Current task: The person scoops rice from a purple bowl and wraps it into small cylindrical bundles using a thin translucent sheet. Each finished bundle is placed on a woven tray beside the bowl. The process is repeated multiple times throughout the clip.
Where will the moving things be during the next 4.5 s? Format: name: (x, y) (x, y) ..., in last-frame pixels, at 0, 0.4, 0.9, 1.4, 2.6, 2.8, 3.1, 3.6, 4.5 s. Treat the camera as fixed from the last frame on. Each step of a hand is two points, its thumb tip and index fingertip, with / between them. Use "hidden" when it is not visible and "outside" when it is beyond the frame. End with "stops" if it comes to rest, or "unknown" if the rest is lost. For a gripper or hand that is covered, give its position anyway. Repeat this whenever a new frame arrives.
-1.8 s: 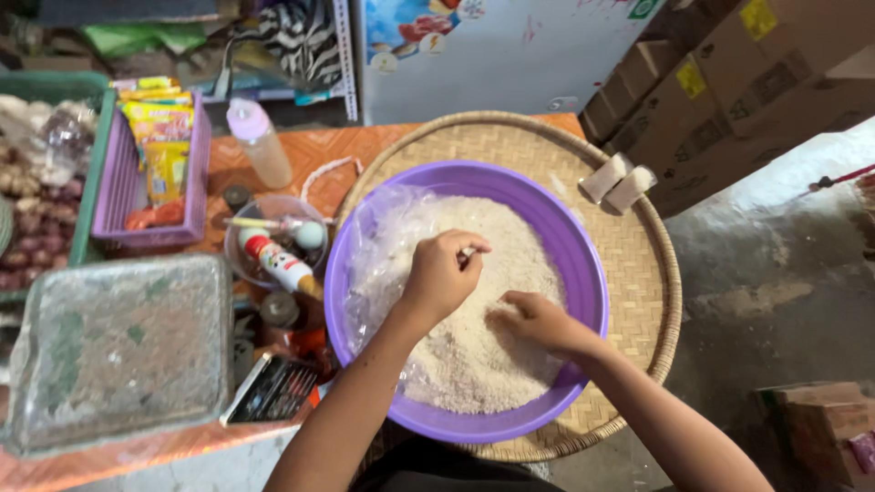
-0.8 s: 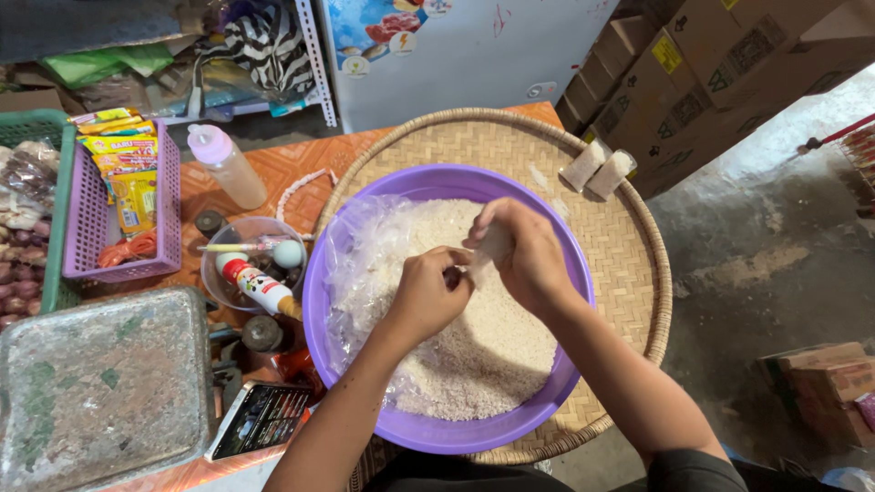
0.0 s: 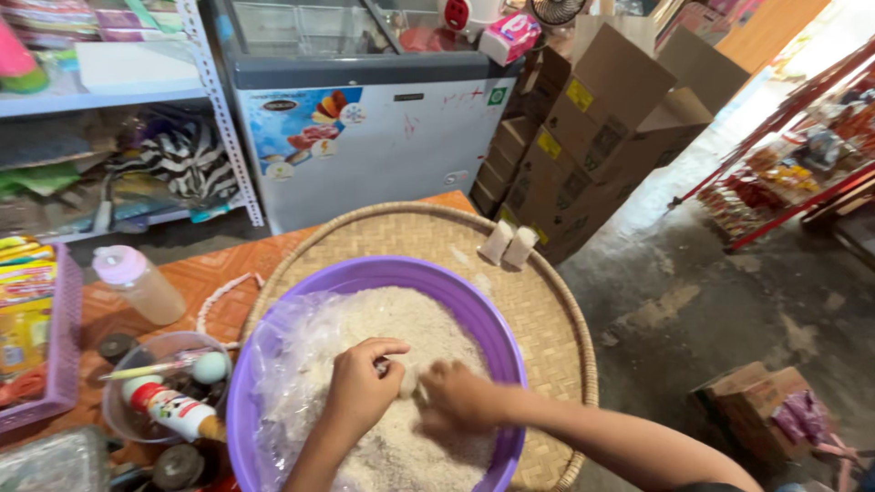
small translucent rice bag: (387, 364) (386, 363) (393, 369) (390, 366) (390, 364) (411, 359) (415, 360) (430, 333) (510, 262)
left hand: (394, 363)/(403, 345) (398, 363)/(406, 346) (405, 372)/(411, 357) (404, 369)/(411, 352) (411, 368)/(413, 350) (427, 386)/(419, 340) (433, 389)/(420, 358) (421, 368)/(413, 348) (394, 350)/(391, 340)
right hand: (419, 419)/(418, 387) (434, 411)/(426, 404) (441, 311)/(430, 329) (436, 341)/(420, 317) (417, 367)/(414, 367) (437, 352)/(429, 348) (442, 358)/(432, 348) (464, 326)/(460, 321) (527, 258)/(531, 252)

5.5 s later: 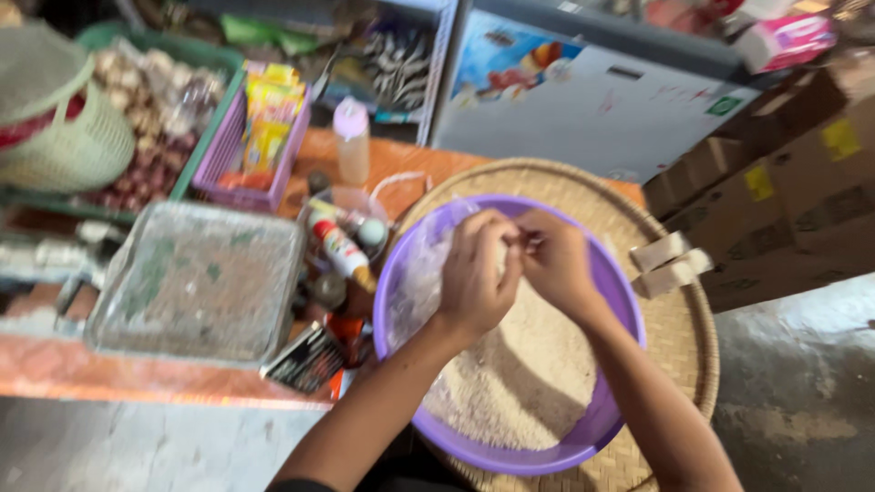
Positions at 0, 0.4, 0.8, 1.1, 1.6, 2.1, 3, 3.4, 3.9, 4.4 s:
small translucent rice bag: (517, 243) (551, 269) (559, 284) (553, 277) (524, 290) (538, 308) (534, 308) (534, 312) (533, 307) (560, 309)
left hand: (514, 250)/(509, 232) (545, 295)/(546, 265) (542, 291)/(555, 282) (539, 284)/(550, 272) (536, 289)/(547, 281) (536, 311)/(548, 300) (539, 311)/(550, 302) (539, 319)/(553, 305) (536, 317)/(550, 303) (568, 339)/(569, 289)
right hand: (514, 244)/(512, 233) (548, 269)/(557, 266) (568, 283)/(576, 278) (570, 279)/(560, 269) (541, 370)/(537, 351) (611, 282)/(586, 290) (541, 417)/(527, 378) (614, 292)/(588, 297) (577, 316)/(561, 300) (591, 319)/(589, 313)

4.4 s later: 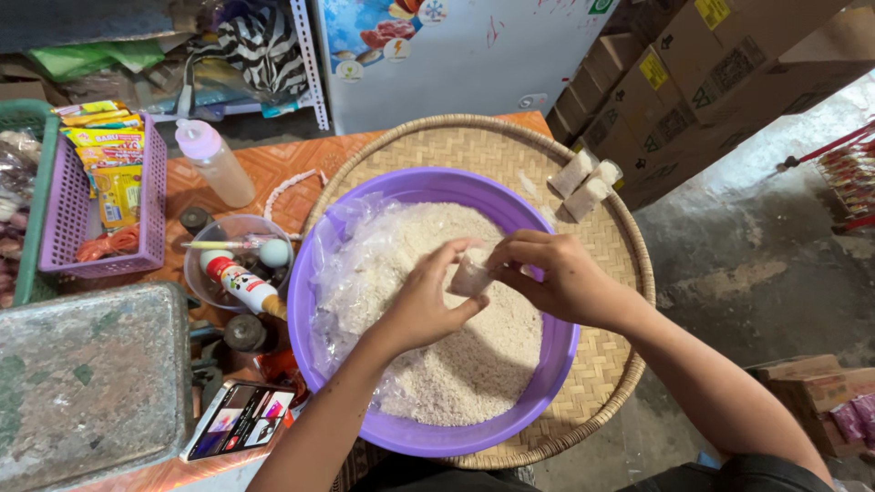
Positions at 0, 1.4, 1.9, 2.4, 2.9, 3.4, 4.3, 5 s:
small translucent rice bag: (470, 275) (460, 261) (451, 266) (460, 250) (458, 251) (457, 257) (457, 270) (453, 262)
left hand: (488, 300)/(475, 250) (484, 279)/(472, 257) (478, 282)/(467, 259) (472, 267)/(446, 233) (476, 268)/(451, 237) (458, 269)/(464, 241) (479, 285)/(471, 267) (479, 270)/(467, 248)
right hand: (500, 276)/(497, 271) (487, 249)/(475, 232) (467, 282)/(469, 261) (302, 365)/(275, 336) (258, 401)/(240, 382) (354, 312)/(334, 283) (479, 281)/(483, 263) (477, 367)/(452, 329)

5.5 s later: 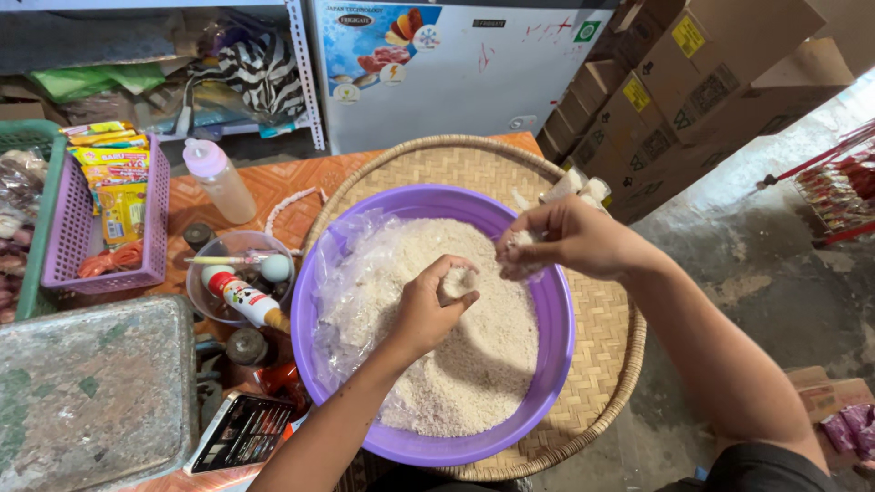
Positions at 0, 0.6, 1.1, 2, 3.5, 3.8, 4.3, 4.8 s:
small translucent rice bag: (458, 282) (460, 279) (473, 291) (606, 230) (601, 238) (588, 244) (564, 229) hidden
left hand: (479, 297)/(474, 273) (488, 294)/(479, 282) (486, 318)/(484, 306) (450, 287)/(451, 265) (450, 287)/(448, 265) (450, 285)/(448, 265) (448, 282)/(446, 263) (381, 231)/(383, 222)
right hand: (513, 252)/(501, 253) (489, 262)/(472, 250) (496, 286)/(486, 274) (622, 225)/(623, 223) (624, 235)/(626, 235) (609, 239)/(612, 237) (580, 226)/(582, 225) (518, 208)/(515, 199)

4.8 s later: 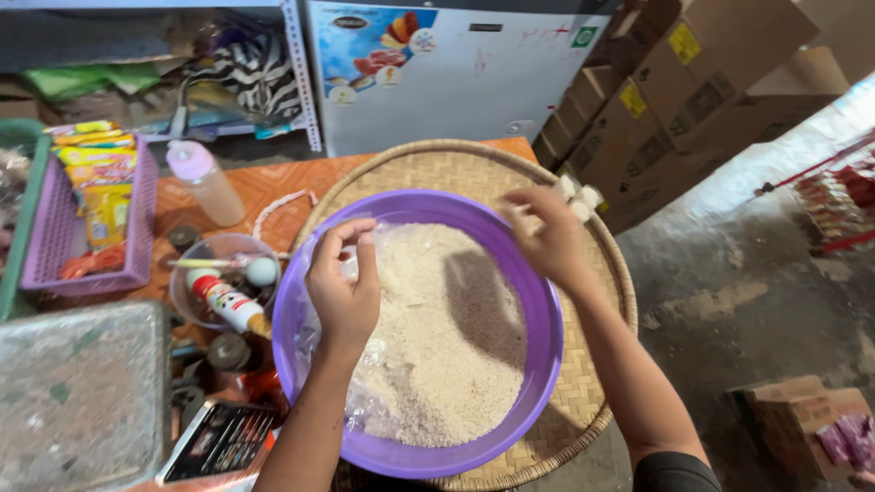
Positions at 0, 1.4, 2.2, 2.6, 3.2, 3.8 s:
small translucent rice bag: (366, 241) (442, 274) (423, 279) (423, 291) (443, 297) (440, 299)
left hand: (368, 236)/(370, 227) (435, 269)/(435, 265) (420, 274)/(429, 262) (430, 288)/(440, 276) (445, 302)/(451, 287) (446, 296)/(451, 289)
right hand: (508, 212)/(506, 203) (448, 278)/(453, 260) (465, 297)/(466, 301) (458, 354)/(459, 353) (491, 223)/(474, 232) (477, 281)/(464, 275)

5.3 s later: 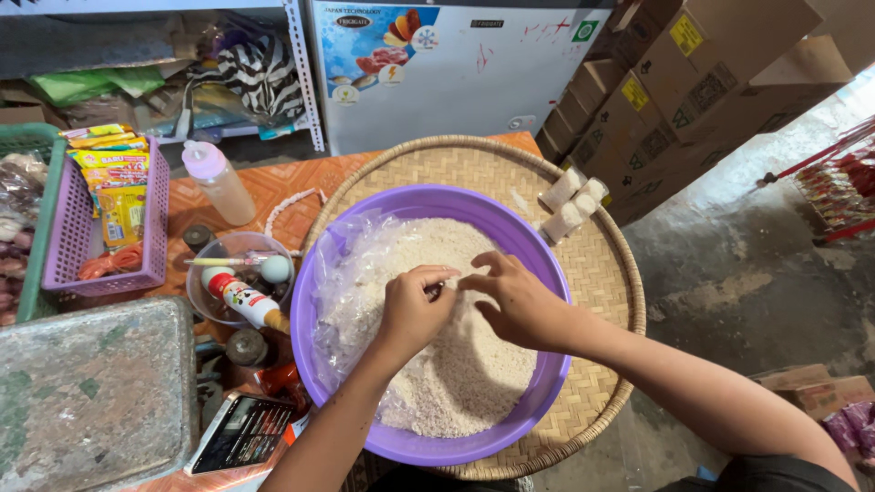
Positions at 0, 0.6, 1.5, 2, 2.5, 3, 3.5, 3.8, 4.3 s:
small translucent rice bag: (446, 286) (476, 297) (444, 287) (451, 289) (454, 289) (454, 287) (460, 292) (487, 272) (563, 204)
left hand: (451, 287)/(458, 272) (493, 327)/(490, 299) (471, 296)/(461, 280) (474, 305)/(455, 282) (466, 311)/(445, 277) (474, 314)/(457, 291) (481, 313)/(465, 293) (461, 311)/(459, 304) (443, 299)/(442, 311)
right hand: (479, 307)/(462, 287) (501, 295)/(491, 284) (487, 286)/(474, 296) (483, 250)/(472, 254) (491, 266)/(477, 256) (478, 278)/(477, 271) (491, 300)/(480, 284) (520, 279)/(513, 269) (577, 198)/(579, 192)

